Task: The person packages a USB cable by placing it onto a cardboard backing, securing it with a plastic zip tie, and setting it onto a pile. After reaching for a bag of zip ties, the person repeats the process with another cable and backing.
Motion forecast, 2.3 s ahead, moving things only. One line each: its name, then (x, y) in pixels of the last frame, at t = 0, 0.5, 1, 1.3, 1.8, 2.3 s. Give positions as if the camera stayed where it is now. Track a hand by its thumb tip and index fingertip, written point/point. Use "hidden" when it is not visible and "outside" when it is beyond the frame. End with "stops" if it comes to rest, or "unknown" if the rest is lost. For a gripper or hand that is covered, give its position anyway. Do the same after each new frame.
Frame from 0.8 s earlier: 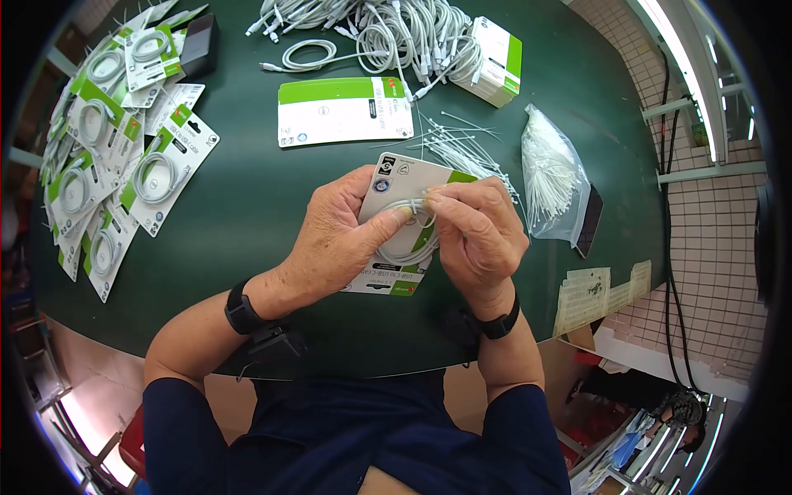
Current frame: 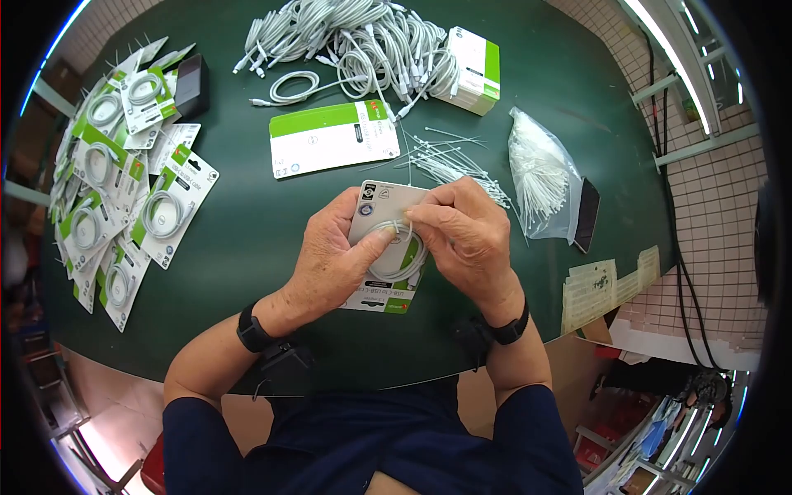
green and white cardboard backing: (389, 247) (414, 263) (415, 263) (413, 265) (392, 273) (369, 236)
coiled white USB cable: (395, 251) (418, 271) (419, 272) (416, 272) (395, 277) (373, 228)
white plastic zip tie: (402, 224) (418, 256) (420, 257) (412, 251) hidden hidden
left hand: (391, 231)/(392, 203) (409, 255)/(410, 225) (407, 257)/(408, 225) (410, 261)/(406, 224) (402, 247)/(388, 225) (364, 192)/(354, 170)
right hand: (418, 217)/(417, 208) (431, 210)/(421, 214) (429, 221)/(428, 227) (418, 206)/(431, 211) (411, 199)/(424, 199) (389, 222)/(379, 205)

